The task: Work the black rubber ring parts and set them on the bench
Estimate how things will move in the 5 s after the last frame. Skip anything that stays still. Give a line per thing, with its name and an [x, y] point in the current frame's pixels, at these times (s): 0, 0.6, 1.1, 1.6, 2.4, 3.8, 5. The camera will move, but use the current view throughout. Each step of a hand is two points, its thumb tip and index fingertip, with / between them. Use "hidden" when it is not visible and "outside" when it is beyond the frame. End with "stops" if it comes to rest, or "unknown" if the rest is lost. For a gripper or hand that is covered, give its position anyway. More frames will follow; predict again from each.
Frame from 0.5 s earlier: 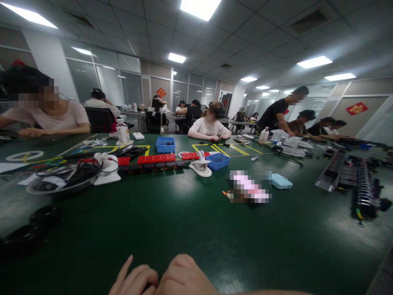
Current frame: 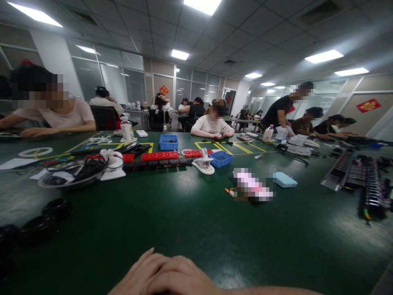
left hand: outside/[180, 277] outside/[177, 291] outside/[175, 282] outside/[185, 289] outside/[184, 280] outside/[183, 274] outside/[164, 265]

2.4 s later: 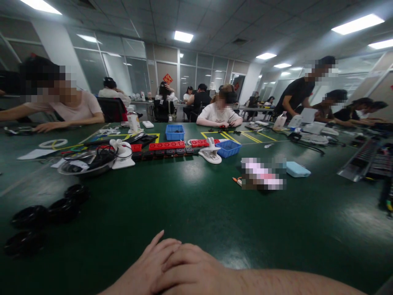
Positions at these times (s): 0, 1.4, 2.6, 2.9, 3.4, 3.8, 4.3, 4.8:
black rubber ring part: hidden outside [159, 279] [152, 234] [152, 242] [152, 242] [150, 255] [151, 244]
left hand: [182, 292]/[193, 259] outside/[192, 254] outside/[175, 245] [158, 244]/[157, 228] [159, 255]/[161, 229] [161, 238]/[159, 228] unknown
right hand: outside outside/[158, 279] outside/[154, 264] [139, 247]/[150, 228] [135, 261]/[141, 236] [139, 256]/[146, 240] [135, 258]/[145, 227] [138, 253]/[145, 236]

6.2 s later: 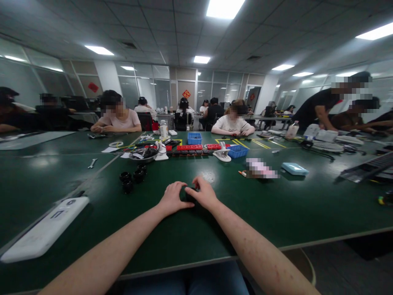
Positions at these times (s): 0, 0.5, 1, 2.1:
left hand: [188, 193]/[187, 186] [190, 197]/[190, 190] [192, 203]/[187, 192] [191, 204]/[188, 196]
right hand: [188, 187]/[192, 184] [184, 194]/[184, 189] [184, 194]/[190, 187] [183, 196]/[188, 189]

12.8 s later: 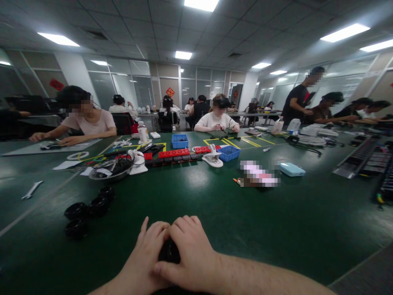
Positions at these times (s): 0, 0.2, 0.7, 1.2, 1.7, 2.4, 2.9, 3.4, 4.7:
black rubber ring part: [169, 255] [169, 258] [167, 265] [169, 257] [169, 257] [171, 233] [178, 227] [180, 211] [181, 210]
left hand: [175, 271]/[178, 236] [172, 263]/[180, 243] [172, 272]/[182, 235] [172, 268]/[181, 243] [175, 275]/[182, 233] [171, 243]/[176, 229] [184, 239]/[178, 219] [181, 220]/[183, 204] [185, 224]/[181, 206]
right hand: [153, 273]/[168, 245] [157, 270]/[166, 250] [161, 283]/[156, 260] [161, 263]/[168, 248] [159, 271]/[166, 249] [171, 240]/[164, 217] [170, 235]/[175, 216] [183, 215]/[174, 208] [175, 214]/[181, 203]

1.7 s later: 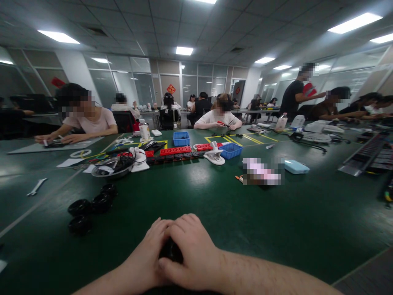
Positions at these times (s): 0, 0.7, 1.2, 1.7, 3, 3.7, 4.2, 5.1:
black rubber ring part: [171, 253] [172, 230] [180, 224] [182, 209] stops
left hand: [177, 271]/[184, 230] [173, 239]/[178, 226] [186, 236]/[179, 216] [183, 218]/[185, 201] [187, 221]/[183, 203] [185, 226]/[188, 201] [184, 219]/[186, 205] [188, 226]/[185, 201]
right hand: [161, 267]/[167, 245] [173, 237]/[165, 214] [171, 232]/[177, 213] [185, 212]/[176, 205] [177, 211]/[183, 201] [179, 213]/[176, 202] [177, 214]/[182, 204] [179, 208]/[183, 198]

